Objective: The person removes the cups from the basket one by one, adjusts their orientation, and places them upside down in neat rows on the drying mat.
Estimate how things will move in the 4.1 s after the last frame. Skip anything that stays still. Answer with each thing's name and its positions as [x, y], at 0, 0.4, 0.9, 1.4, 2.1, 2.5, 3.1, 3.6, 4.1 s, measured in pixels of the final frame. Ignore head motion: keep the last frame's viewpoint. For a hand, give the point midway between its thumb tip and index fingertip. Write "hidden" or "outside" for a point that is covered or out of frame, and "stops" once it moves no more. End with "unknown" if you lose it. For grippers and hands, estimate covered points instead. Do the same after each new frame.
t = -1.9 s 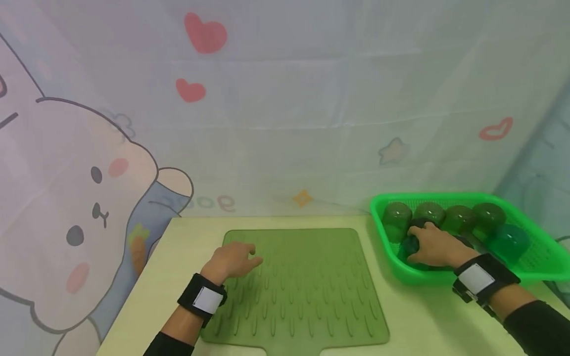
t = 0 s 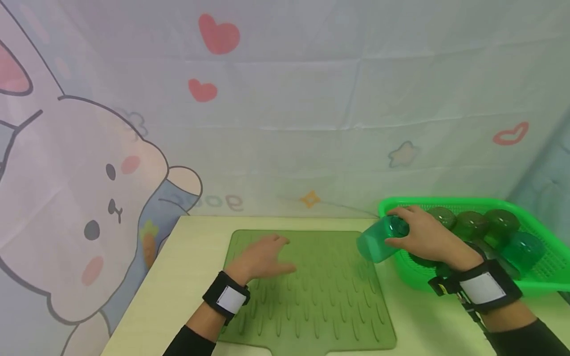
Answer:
teal translucent cup: [382, 239] [351, 248] [332, 252] [326, 257] [292, 239] [257, 225] [251, 233] stops
left hand: [300, 247] [316, 248] [331, 248] [327, 253] [296, 238] [267, 221] [260, 227] [255, 226] [260, 221]
right hand: [385, 223] [359, 232] [340, 239] [335, 243] [340, 254] [345, 260] [349, 268] [356, 266] [379, 256]

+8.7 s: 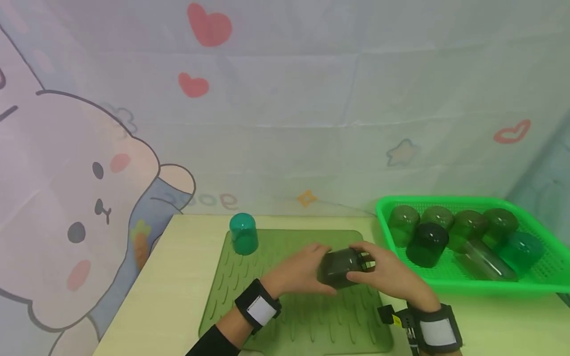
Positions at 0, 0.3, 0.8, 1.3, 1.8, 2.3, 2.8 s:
smoky gray cup: [341, 268] [341, 269] [337, 268] [323, 249] [300, 232] [293, 231] hidden
left hand: [339, 262] [339, 266] [336, 264] [324, 248] [305, 232] [300, 231] unknown

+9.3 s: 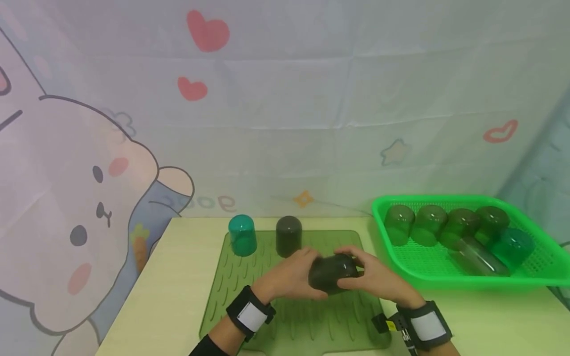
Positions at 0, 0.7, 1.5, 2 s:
dark smoky gray cup: [333, 273] [336, 260] [344, 242] [339, 237]
left hand: [330, 270] [310, 262] [294, 274] [293, 274]
right hand: [339, 259] [342, 246] [341, 229] [334, 222]

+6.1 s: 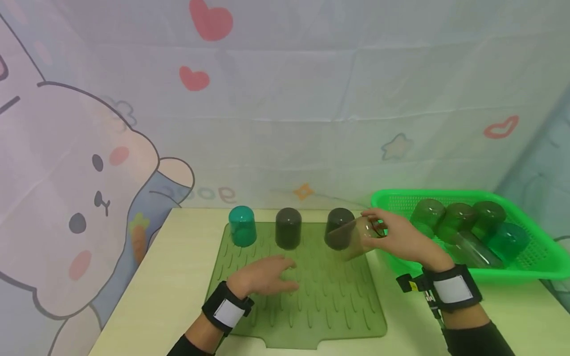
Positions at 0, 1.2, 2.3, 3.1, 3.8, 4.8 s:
pale brown transparent cup: [354, 238] [319, 263] [291, 259] [249, 252] [239, 256] [241, 258]
left hand: [305, 268] [317, 259] [295, 255] [260, 248] [252, 249] [258, 235]
right hand: [362, 223] [329, 250] [333, 245] [334, 247] unknown

